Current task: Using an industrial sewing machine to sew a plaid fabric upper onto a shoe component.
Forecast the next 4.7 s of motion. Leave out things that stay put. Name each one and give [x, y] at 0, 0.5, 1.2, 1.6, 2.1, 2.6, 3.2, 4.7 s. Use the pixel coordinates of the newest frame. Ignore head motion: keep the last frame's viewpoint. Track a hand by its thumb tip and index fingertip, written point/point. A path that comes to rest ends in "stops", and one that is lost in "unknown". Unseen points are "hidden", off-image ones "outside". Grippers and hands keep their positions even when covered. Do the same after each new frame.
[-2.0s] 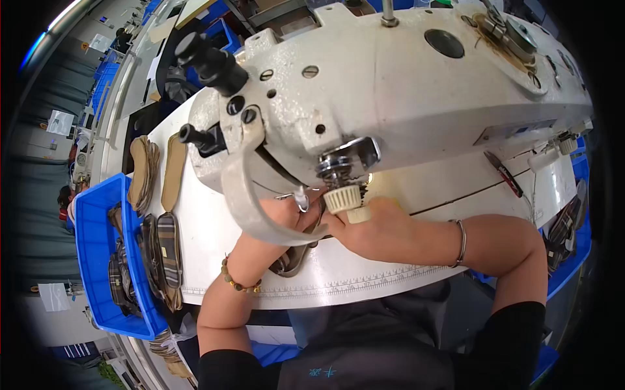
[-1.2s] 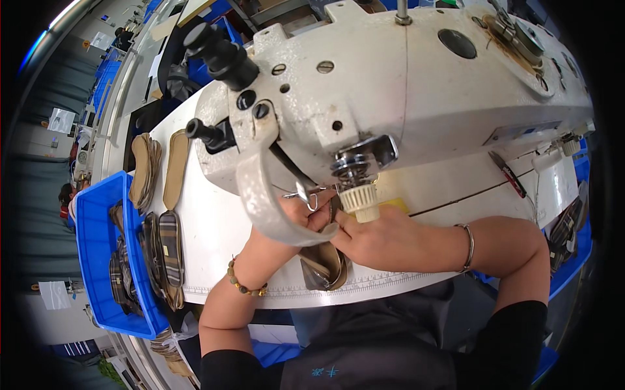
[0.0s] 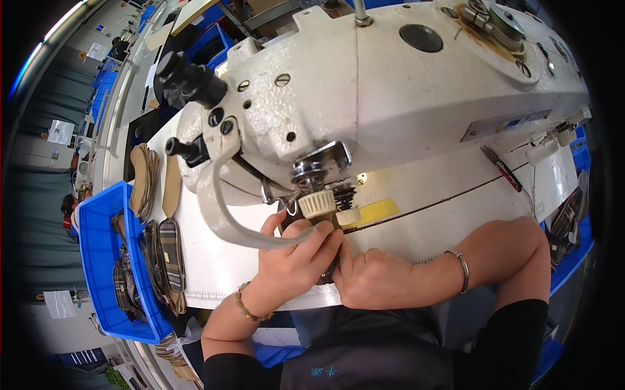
plaid fabric upper with sewn tan base: [317, 244] [324, 240] [322, 232] [326, 230] [319, 219] [314, 230] [316, 215] [253, 199]
left hand: [323, 248]/[339, 231] [322, 250]/[338, 232] [309, 222]/[319, 213] [313, 229]/[321, 220] [312, 211]/[316, 204] [300, 230]/[304, 220] [317, 227]/[321, 216] [302, 218]/[309, 203]
right hand: [353, 273]/[357, 261] [354, 274]/[355, 259] [348, 249]/[345, 232] [348, 251]/[345, 234] [349, 235]/[342, 220] [346, 236]/[348, 222] [347, 250]/[344, 234] [345, 232]/[329, 214]

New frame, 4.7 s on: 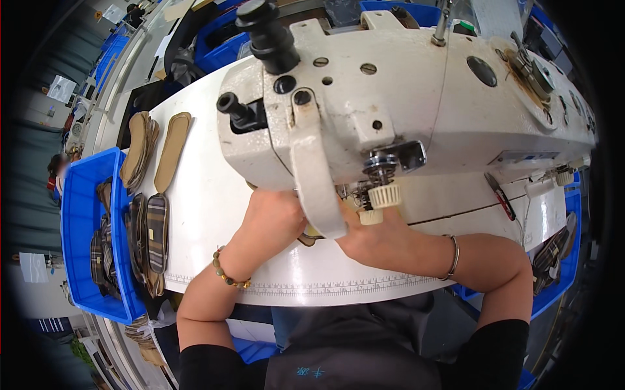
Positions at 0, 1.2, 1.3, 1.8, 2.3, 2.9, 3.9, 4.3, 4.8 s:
plaid fabric upper with sewn tan base: [256, 186] hidden hidden [331, 209] [324, 203] [240, 184] [247, 161] [260, 159] [264, 160]
left hand: [302, 213]/[312, 199] [318, 219]/[322, 205] [317, 221]/[323, 209] [317, 219]/[330, 202] [308, 213]/[318, 200] [303, 207]/[313, 187] [297, 194]/[303, 189] [295, 195]/[307, 184] [299, 191]/[315, 174]
right hand: [344, 233]/[331, 214] [357, 218]/[362, 218] [359, 222]/[362, 224] [355, 228]/[362, 225] [350, 216]/[361, 216] [343, 215]/[344, 212] [342, 207]/[351, 200] [346, 199]/[349, 192] [346, 194]/[342, 191]

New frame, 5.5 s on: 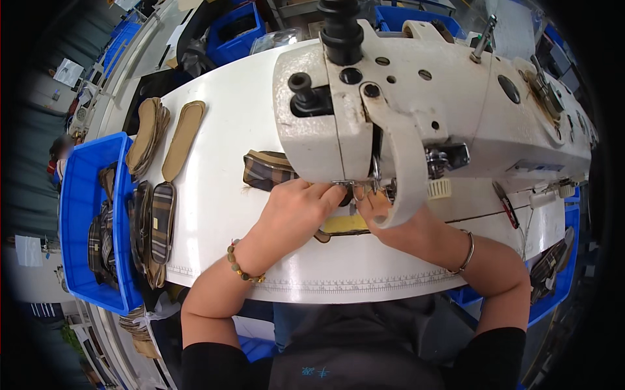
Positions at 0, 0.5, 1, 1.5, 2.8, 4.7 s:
plaid fabric upper with sewn tan base: [273, 171] [270, 174] [265, 176] [267, 176] [552, 273] [545, 292]
left hand: [324, 205]/[333, 193] [323, 204]/[333, 192] [319, 203]/[328, 191] [312, 195]/[325, 182] [210, 371]/[136, 357] unknown
right hand: [366, 212]/[361, 203] [370, 219]/[359, 210] [370, 226]/[373, 223] [372, 223]/[362, 206] [548, 289]/[556, 287] [351, 260]/[360, 235]

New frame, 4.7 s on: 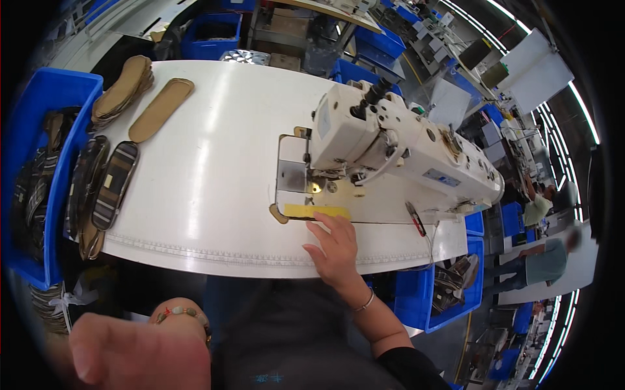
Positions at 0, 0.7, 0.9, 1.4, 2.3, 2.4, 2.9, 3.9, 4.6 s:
plaid fabric upper with zipper: [115, 185] [115, 185] [115, 185] [119, 176] [253, 244] [261, 270] [280, 296] [291, 291] [282, 297]
tan oval fabric panel: [161, 109] [169, 107] [199, 110] [250, 209] stops
right hand: [301, 246]/[311, 225] [306, 243]/[313, 227] [310, 242]/[316, 227] [278, 260]/[283, 229] [275, 264]/[272, 238] [291, 268]/[284, 248] [290, 299]/[286, 290] [307, 272]/[304, 280] [300, 266]/[299, 281]

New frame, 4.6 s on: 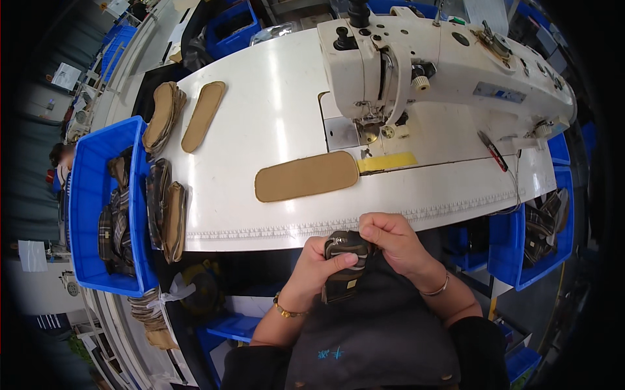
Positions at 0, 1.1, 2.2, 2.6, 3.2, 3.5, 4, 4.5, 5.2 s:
plaid fabric upper with zipper: [347, 263] [355, 268] [346, 287] [334, 283] [319, 171] [320, 175] [303, 163] [313, 164] [319, 162]
tan oval fabric panel: [307, 176] [307, 176] [307, 176] [307, 176] [278, 159] [304, 153] [277, 158] [275, 159] [271, 159]
left hand: [353, 257]/[358, 250] [363, 264]/[367, 257] [327, 274]/[333, 284] [310, 274]/[307, 273] [346, 150]/[343, 150] [329, 156]/[317, 157] [346, 148]/[334, 149] [347, 143]/[340, 144] [349, 137]/[346, 135]
right hand: [362, 227]/[363, 243] [348, 234]/[369, 250] [336, 280]/[354, 281] [332, 278]/[349, 280] [350, 194]/[347, 170] [352, 201]/[340, 163] [354, 210]/[349, 179] [355, 211]/[350, 177] [367, 169]/[361, 161]

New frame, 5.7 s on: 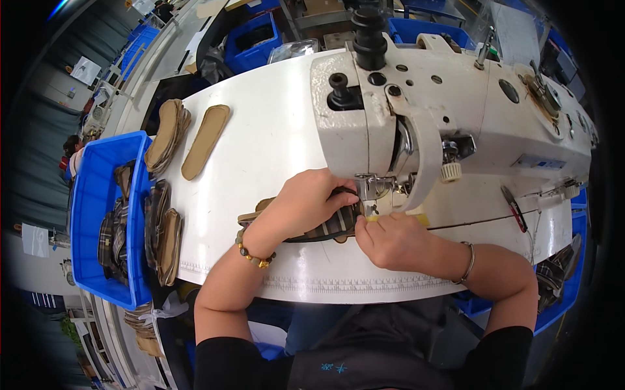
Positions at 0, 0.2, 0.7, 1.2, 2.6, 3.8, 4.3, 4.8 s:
plaid fabric upper with zipper: [312, 224] [316, 226] [317, 226] [317, 227] [314, 200] [288, 197] stops
tan oval fabric panel: [269, 205] [269, 205] [271, 204] [271, 206] [279, 183] [274, 185] stops
left hand: [354, 197]/[351, 196] [347, 199]/[348, 193] [353, 200]/[349, 195] [349, 200]/[345, 195] [352, 164]/[360, 147] [345, 203]/[353, 190] [342, 197]/[352, 186] [350, 199]/[356, 184]
right hand: [371, 232]/[364, 222] [373, 234]/[367, 226] [375, 237]/[369, 227] [378, 238]/[372, 226] [383, 217]/[371, 199] [381, 222]/[370, 214] [377, 212]/[370, 200] [378, 219]/[369, 203]

